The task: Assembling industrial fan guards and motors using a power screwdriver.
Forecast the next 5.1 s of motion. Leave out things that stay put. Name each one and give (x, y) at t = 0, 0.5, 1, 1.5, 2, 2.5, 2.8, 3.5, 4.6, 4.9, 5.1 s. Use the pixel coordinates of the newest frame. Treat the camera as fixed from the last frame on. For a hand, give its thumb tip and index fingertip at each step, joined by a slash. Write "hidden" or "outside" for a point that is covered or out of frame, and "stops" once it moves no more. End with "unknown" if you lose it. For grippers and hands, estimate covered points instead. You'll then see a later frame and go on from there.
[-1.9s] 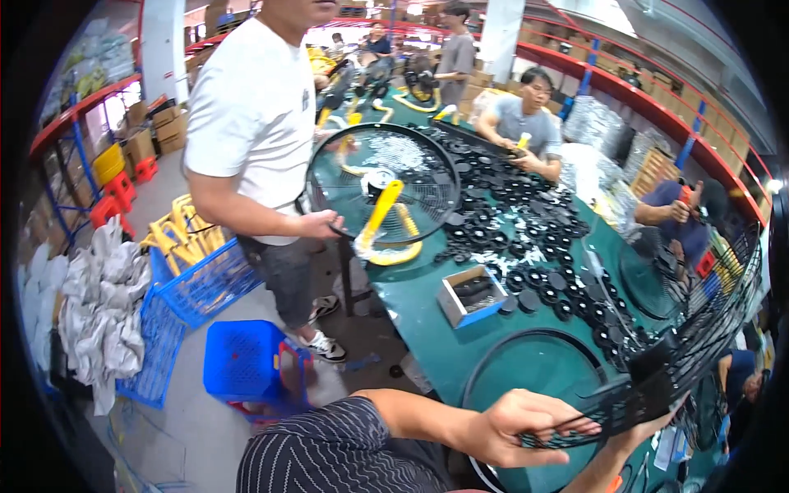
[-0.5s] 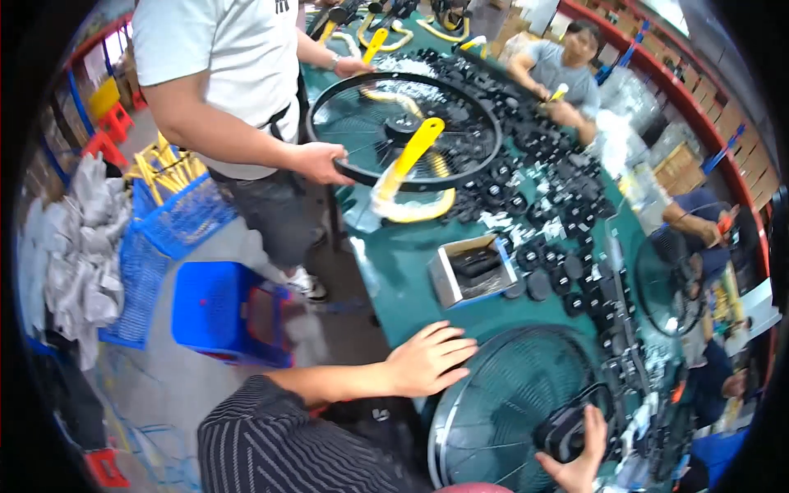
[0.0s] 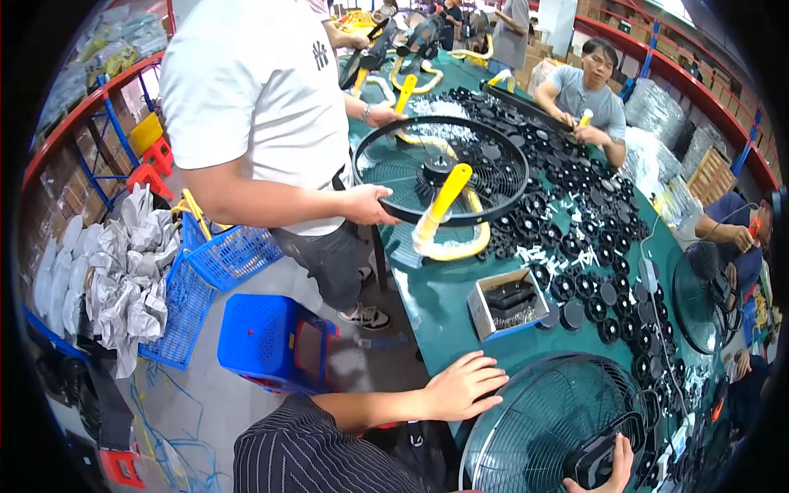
black wire fan guard with motor: (561, 438) (555, 454) (554, 442) (553, 441) (553, 443) (547, 448) (555, 437) (546, 423) (559, 428) stops
left hand: (498, 401)/(506, 378) (491, 414)/(502, 378) (485, 413)/(500, 385) (486, 408)/(498, 387) (480, 407)/(499, 383) (518, 368)/(528, 349) (534, 336)/(543, 319) (508, 295)/(516, 285) (513, 305)/(521, 287) (494, 308)/(510, 280) (489, 312)/(511, 282)
right hand: (570, 483)/(620, 434) outside/(620, 448) (560, 486)/(608, 430) (557, 489)/(606, 432) (593, 490)/(642, 458) outside outside outside outside outside outside

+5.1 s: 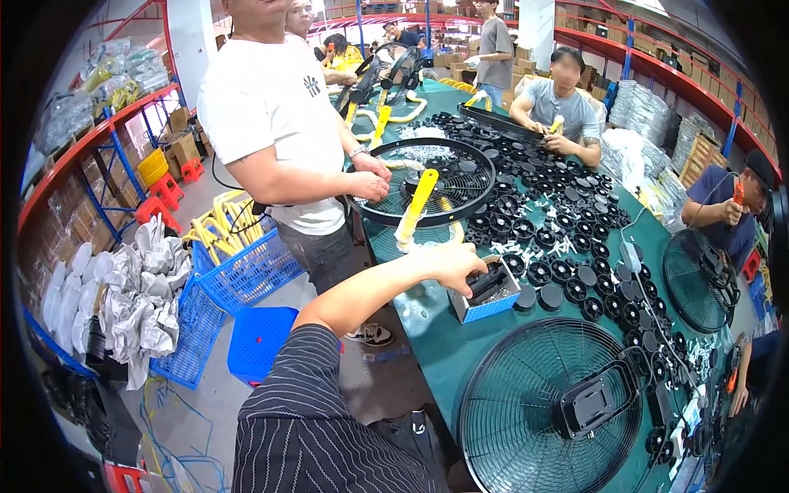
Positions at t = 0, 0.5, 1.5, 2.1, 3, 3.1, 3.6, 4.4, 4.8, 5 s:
black plastic handle piece: (487, 280) (488, 281) (480, 267) (472, 260) hidden hidden hidden (480, 276) (478, 270) (481, 263)
left hand: (466, 297)/(485, 270) (472, 309)/(483, 276) (485, 248)/(490, 255) (446, 253)/(485, 245) (485, 283)/(504, 260) unknown

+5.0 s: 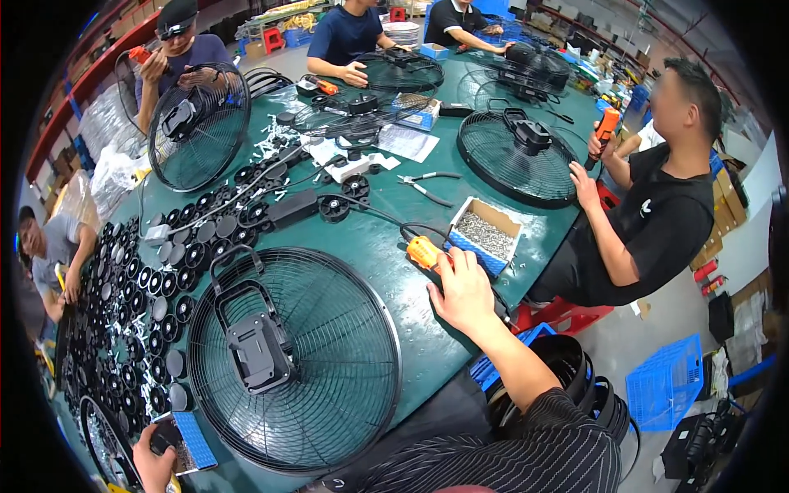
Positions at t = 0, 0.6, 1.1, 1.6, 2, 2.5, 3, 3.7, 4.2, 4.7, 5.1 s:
orange and black power screwdriver: (450, 272) (450, 272) (450, 272) (450, 272) (450, 272) (450, 272) (450, 272) (444, 268) (465, 302) (492, 340) (493, 345)
black plastic handle piece: (164, 438) (170, 442) (141, 462) (147, 450) (155, 424) (166, 428) (165, 436) stops
small silver screw: hidden hidden hidden hidden hidden hidden hidden hidden hidden (371, 446) (368, 429)
left hand: (170, 457)/(156, 433) (171, 451)/(157, 428) (166, 462)/(151, 439) (175, 443)/(156, 425) (172, 436)/(141, 410) (170, 431)/(135, 410) (179, 470)/(173, 464) (178, 464)/(173, 460) (164, 448)/(161, 442) (363, 449)/(366, 440) (369, 439)/(373, 440)
right hand: (434, 286)/(443, 256) (432, 287)/(442, 256) (436, 275)/(441, 246) (440, 272)/(446, 245) (434, 287)/(443, 258) (429, 290)/(441, 260) (431, 288)/(443, 259) (436, 281)/(448, 251) (462, 278)/(440, 280) (509, 316)/(463, 316) (515, 331)/(480, 316)

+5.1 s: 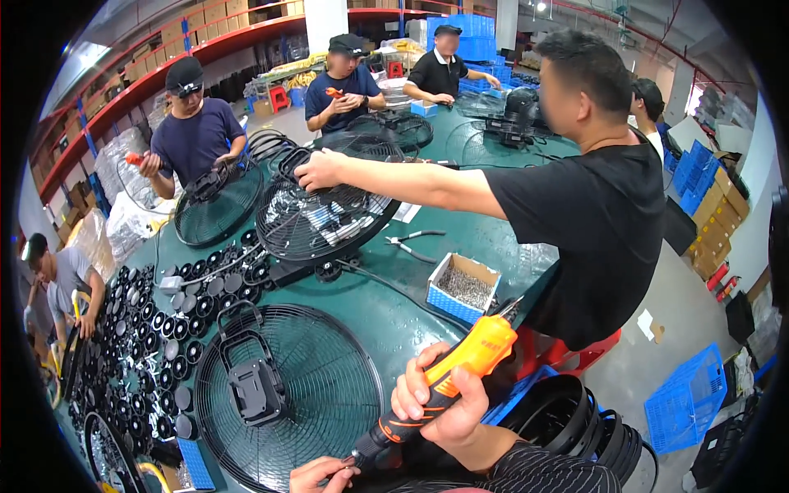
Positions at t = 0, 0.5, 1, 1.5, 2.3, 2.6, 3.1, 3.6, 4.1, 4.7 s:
orange and black power screwdriver: (441, 386) (444, 388) (448, 387) (458, 378) (376, 296) (352, 290) (337, 288) (318, 337) (325, 379) (420, 370)
small silver screw: (348, 461) (348, 463) (355, 467) (355, 460) (360, 349) (355, 346) (349, 344) hidden hidden hidden
left hand: (348, 470)/(352, 471) (340, 468)/(345, 461) (346, 473)/(354, 467) (345, 465)/(351, 454) (337, 346)/(355, 347) (339, 339)/(351, 339) (335, 339)/(335, 342) (338, 361)/(347, 361) (363, 386)/(369, 387) (320, 369)/(318, 352)
right hand: (464, 373)/(429, 361) (466, 381)/(424, 370) (466, 390)/(425, 377) (458, 385)/(441, 353) (380, 270)/(352, 257) (346, 269)/(332, 261) (323, 280)/(319, 275) (310, 340)/(295, 313) (329, 395)/(306, 368) (420, 377)/(400, 348)

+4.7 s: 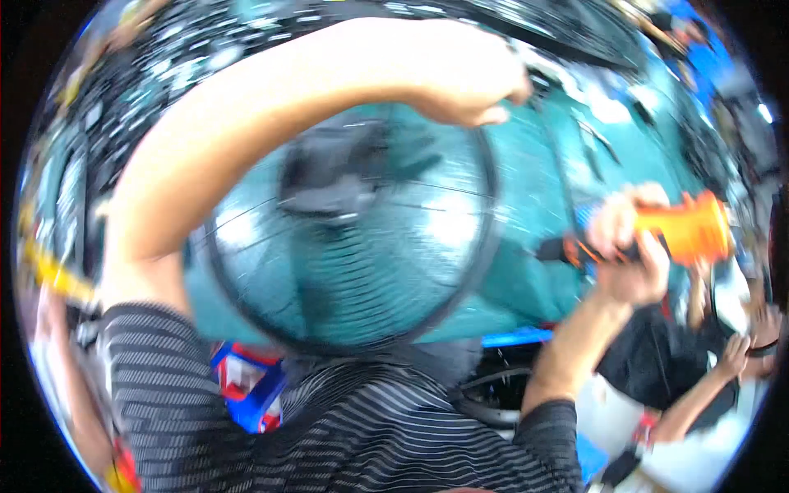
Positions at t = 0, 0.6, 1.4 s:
orange and black power screwdriver: (641, 237) (663, 202) (684, 219)
left hand: (499, 115)/(509, 93) (136, 194)/(133, 183) (123, 189)/(117, 184)
right hand: (647, 247)/(638, 190) (629, 189)/(645, 175) (662, 199)/(676, 185)

